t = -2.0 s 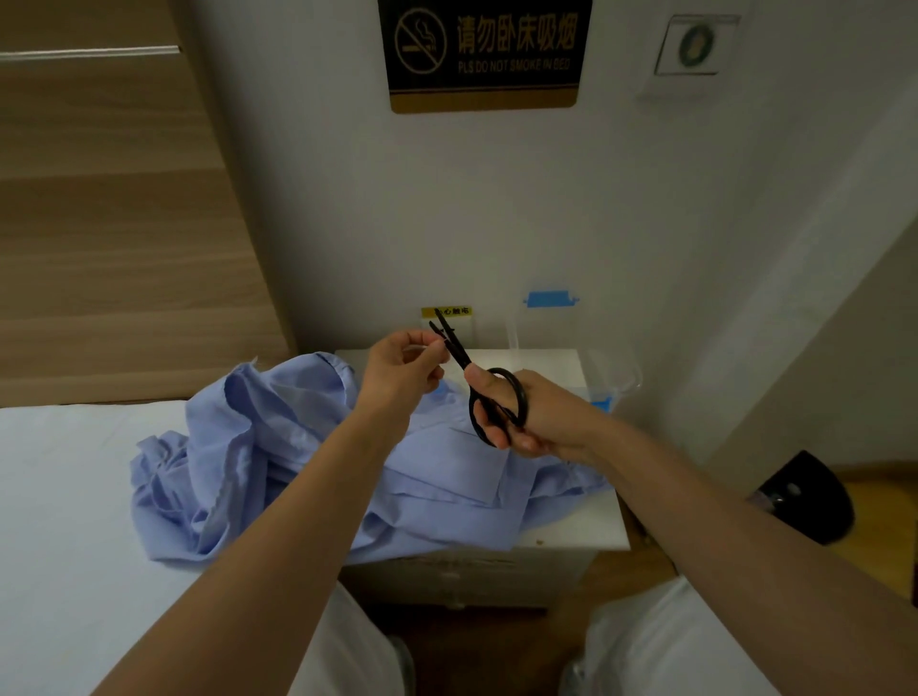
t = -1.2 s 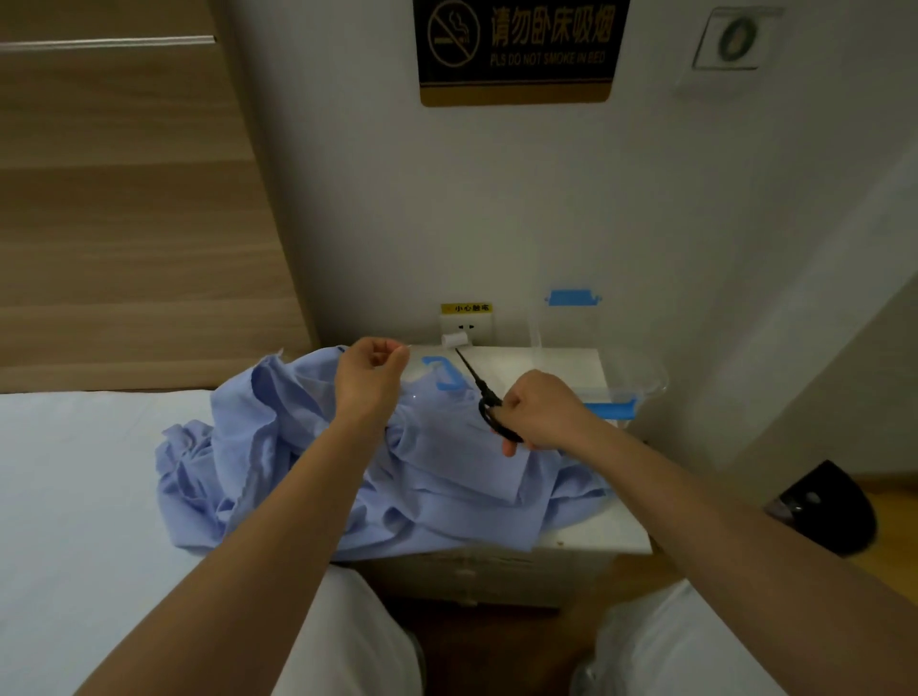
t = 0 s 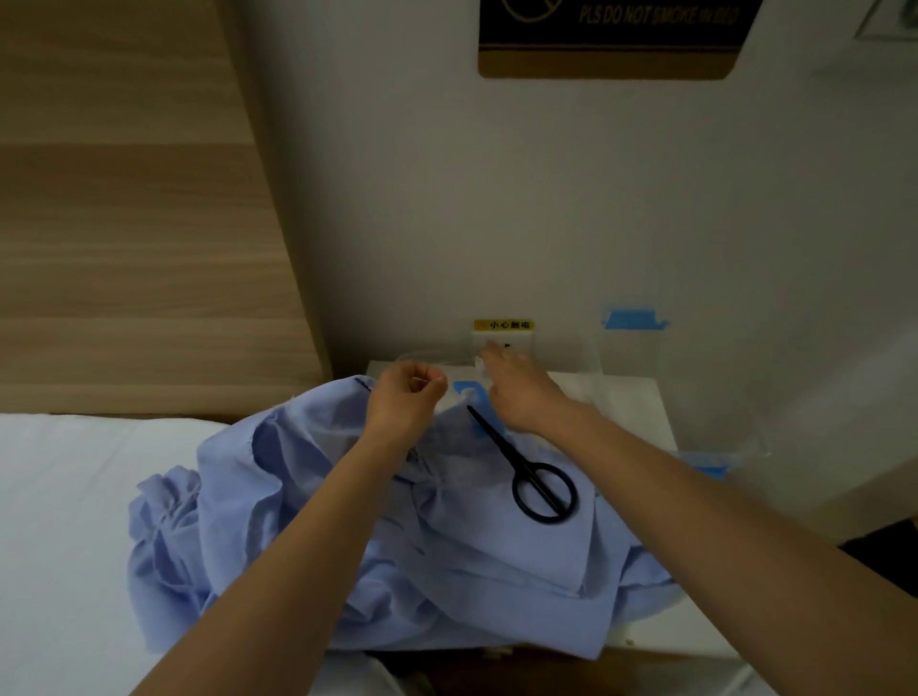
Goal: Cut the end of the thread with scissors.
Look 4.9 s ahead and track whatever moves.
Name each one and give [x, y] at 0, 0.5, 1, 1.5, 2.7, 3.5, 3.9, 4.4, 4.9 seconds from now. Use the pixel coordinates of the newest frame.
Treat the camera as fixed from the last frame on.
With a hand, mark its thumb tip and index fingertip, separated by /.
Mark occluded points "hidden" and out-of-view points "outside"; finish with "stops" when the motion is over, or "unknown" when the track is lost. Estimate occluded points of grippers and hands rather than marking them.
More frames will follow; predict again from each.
black scissors: [525, 469] [525, 469] [525, 469] [538, 457] hidden [657, 586] stops
white thread spool: [480, 364] [481, 375] [502, 399] hidden hidden hidden hidden hidden hidden
needle with white thread: [430, 380] [429, 379] [429, 385] [425, 418] [497, 385] [524, 417] [528, 428] [534, 434] [536, 444]
left hand: [439, 376]/[440, 385] [432, 379]/[434, 387] [430, 381]/[434, 388] [428, 415]/[432, 414] [490, 365]/[496, 373] [501, 410]/[505, 397] [480, 426]/[496, 413] [522, 434]/[519, 419] [534, 450]/[546, 466]
right hand: [489, 387]/[486, 348] [495, 369]/[491, 355] [491, 398]/[502, 398] [523, 423]/[531, 428] [497, 374]/[467, 359] [530, 410]/[529, 425] [534, 423]/[534, 425] [537, 432]/[539, 441] [537, 429]/[533, 431]

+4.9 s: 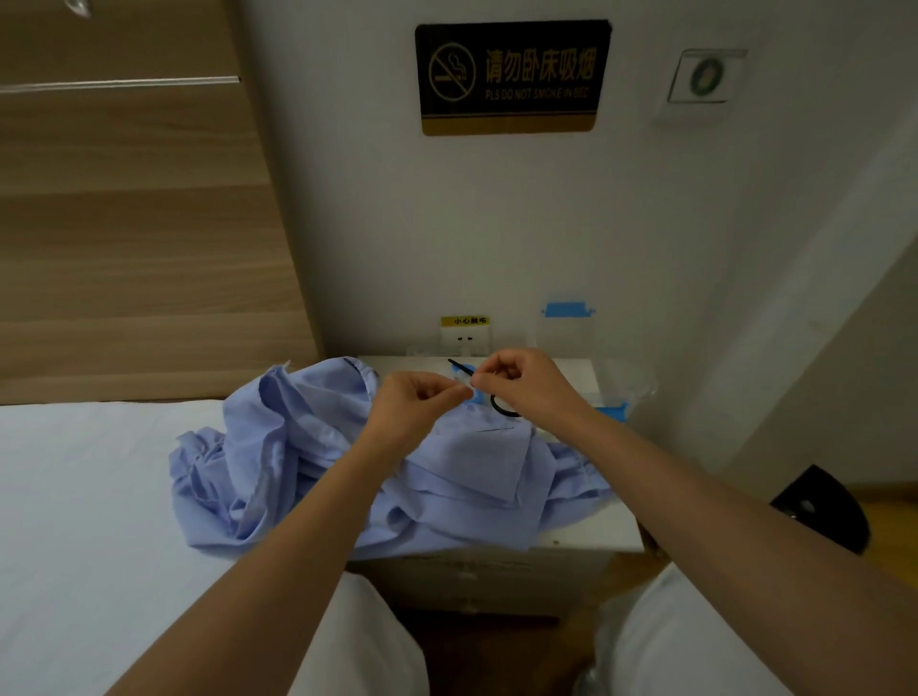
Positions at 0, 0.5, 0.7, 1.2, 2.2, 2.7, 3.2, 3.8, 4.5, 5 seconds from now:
needle with white thread: [472, 383] [473, 379] [475, 378] [463, 389] [466, 398] [462, 389] [458, 397] [456, 401] [461, 380] [479, 348]
left hand: [468, 383]/[476, 392] [469, 380]/[471, 398] [475, 377]/[480, 382] [457, 376]/[462, 376] [467, 404]/[451, 410] [457, 388]/[449, 401] [449, 390]/[451, 394] [435, 395]/[437, 402] [394, 354]/[400, 353] [344, 365]/[354, 363]
right hand: [475, 375]/[473, 379] [475, 373]/[476, 378] [477, 372]/[477, 377] [463, 387]/[461, 394] [466, 392]/[467, 397] [463, 386]/[465, 392] [463, 391]/[465, 397] [466, 392]/[462, 400] [474, 375]/[470, 387] [497, 345]/[489, 355]

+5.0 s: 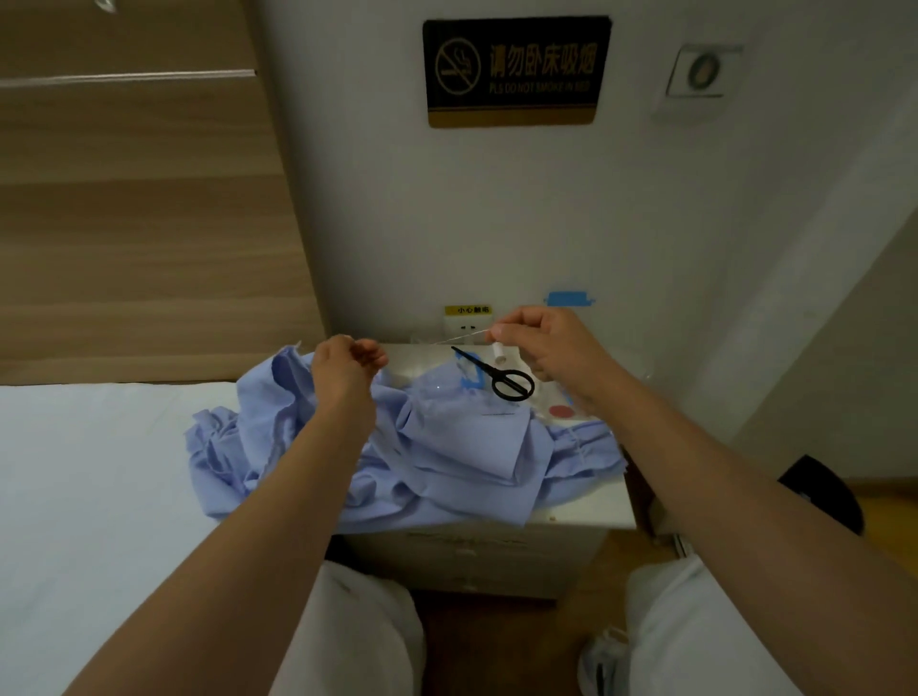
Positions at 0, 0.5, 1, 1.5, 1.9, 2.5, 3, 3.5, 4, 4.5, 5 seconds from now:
needle with white thread: [480, 332] [485, 335] [485, 335] [497, 341] [495, 352] [509, 355] [507, 363] [530, 321] [589, 308] [549, 384] [510, 417]
left hand: [351, 347]/[361, 345] [388, 336]/[384, 317] [424, 332]/[446, 345] [411, 323]/[425, 300] [450, 339]/[466, 356] [450, 334]/[460, 335] [437, 339]/[446, 354] [469, 362]/[478, 379] [489, 390]/[488, 373] [467, 421]/[480, 420] [453, 411]/[467, 411]
right hand: [497, 327]/[490, 337] [489, 330]/[487, 340] [496, 335]/[496, 346] [501, 336]/[500, 350] [502, 344]/[503, 356] [512, 350]/[515, 361] [515, 360]/[521, 371] [556, 310]/[573, 312] [592, 329]/[578, 330] [552, 382]/[552, 393] [512, 422]/[510, 418]

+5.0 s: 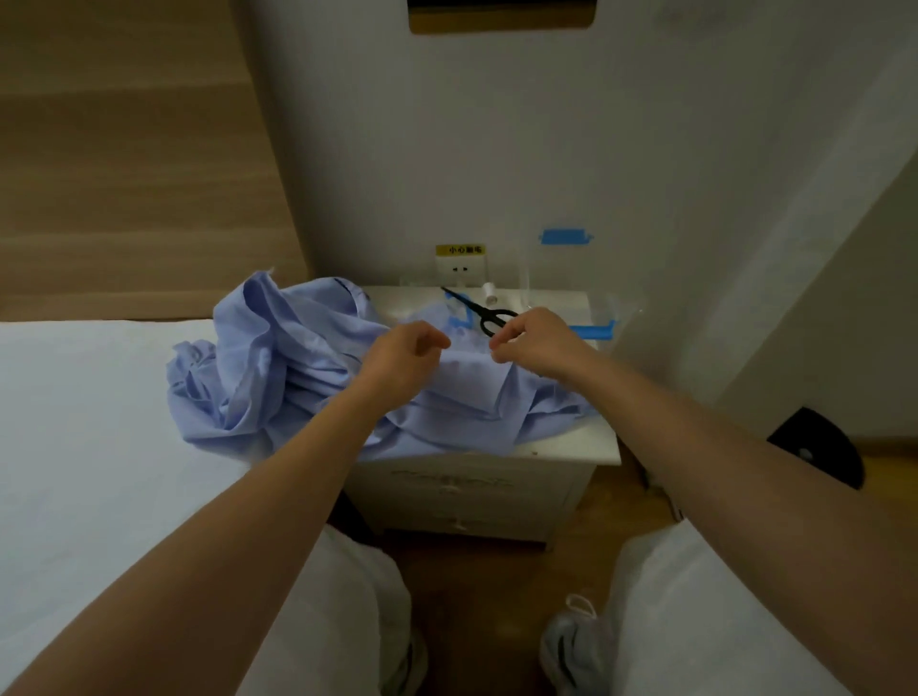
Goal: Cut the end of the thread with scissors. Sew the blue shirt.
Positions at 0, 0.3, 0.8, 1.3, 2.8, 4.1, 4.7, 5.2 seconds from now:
needle with white thread: [493, 350] [490, 364] [487, 324] [470, 348] [486, 344] [527, 311] [533, 309] [538, 307]
left hand: [434, 343]/[450, 343] [439, 363]/[446, 338] [440, 365]/[443, 339] [425, 363]/[420, 354] [419, 329]/[421, 331] [426, 332]/[432, 333] [424, 319]/[432, 323] [448, 339]/[437, 316]
right hand: [494, 354]/[494, 352] [494, 368]/[493, 368] [488, 326]/[484, 326] [461, 347]/[472, 344] [470, 353]/[477, 341] [495, 306]/[514, 315] [473, 363]/[457, 351] [510, 304]/[508, 339]

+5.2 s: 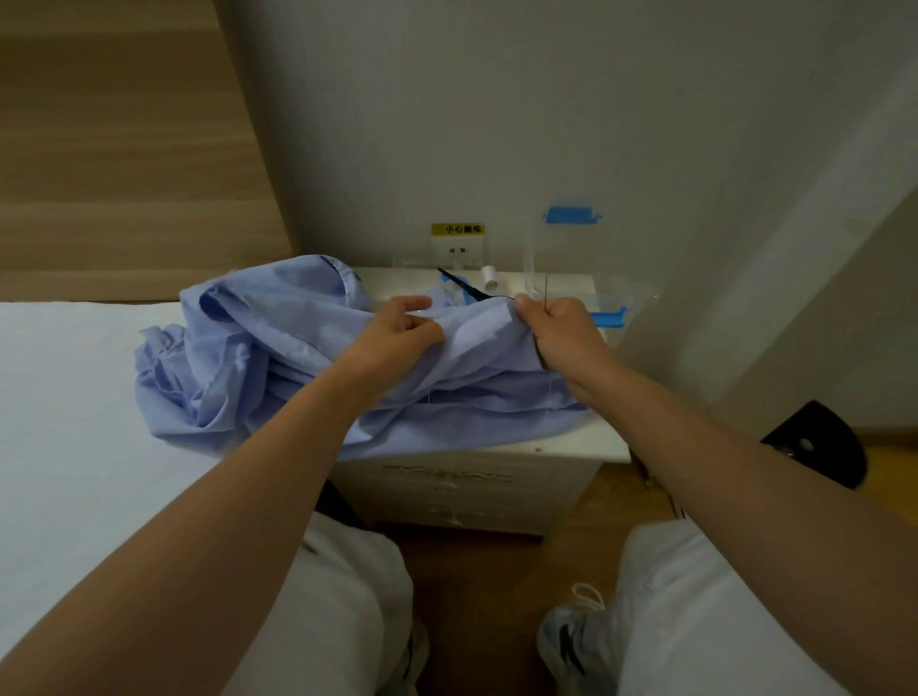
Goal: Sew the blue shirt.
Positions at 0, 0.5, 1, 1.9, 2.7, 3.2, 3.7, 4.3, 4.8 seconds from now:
needle with white thread: [545, 291] [527, 292] [522, 321] hidden [545, 285] [542, 287] [548, 285] [521, 304] [501, 307]
left hand: [446, 325]/[433, 301] [457, 328]/[451, 290] [458, 325]/[467, 346] [471, 304]/[476, 305] [473, 309]/[471, 314] [481, 299]/[482, 309] [483, 300]/[487, 303] [476, 290]/[479, 302] [477, 289]/[481, 297]
right hand: [515, 288]/[512, 326] [472, 316]/[490, 327] [486, 350]/[484, 353] [487, 310]/[509, 340] [491, 309]/[494, 310] [491, 305]/[491, 309] [495, 301]/[497, 307] [506, 303]/[493, 300] [514, 320]/[492, 298]

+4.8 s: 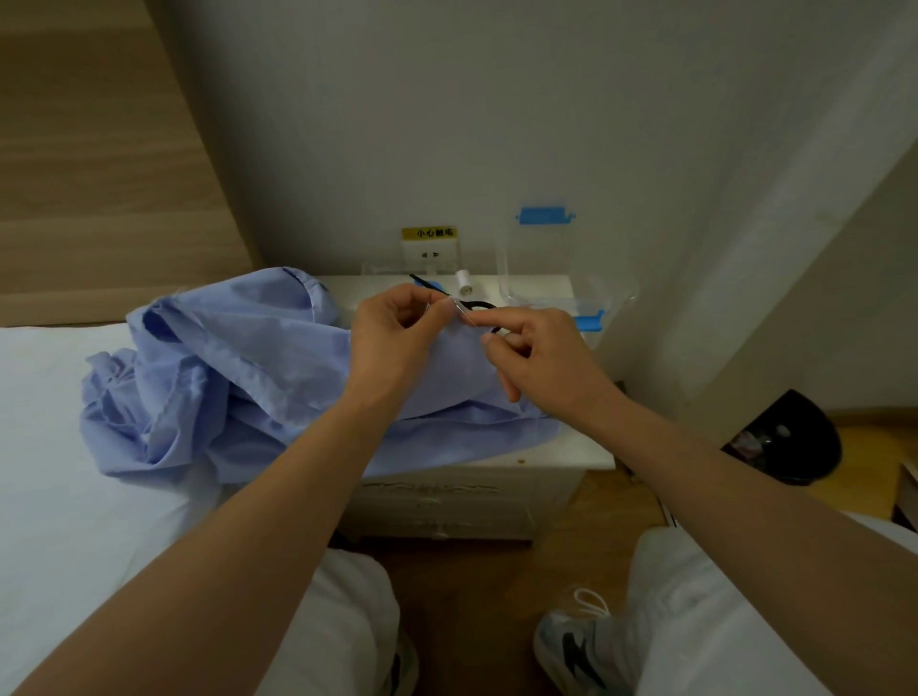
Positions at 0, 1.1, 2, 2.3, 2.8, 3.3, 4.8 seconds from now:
needle with white thread: [475, 317] [471, 308] [541, 252] [491, 294] [504, 269] [559, 238] [497, 298]
left hand: [449, 299]/[454, 308] [453, 301]/[456, 305] [458, 312]/[465, 321] stops
right hand: [488, 331]/[464, 308] [475, 309]/[482, 320] [547, 245]/[541, 255] [476, 322]/[480, 331] [509, 274]/[494, 263] [561, 236]/[556, 219] [497, 291]/[490, 294]

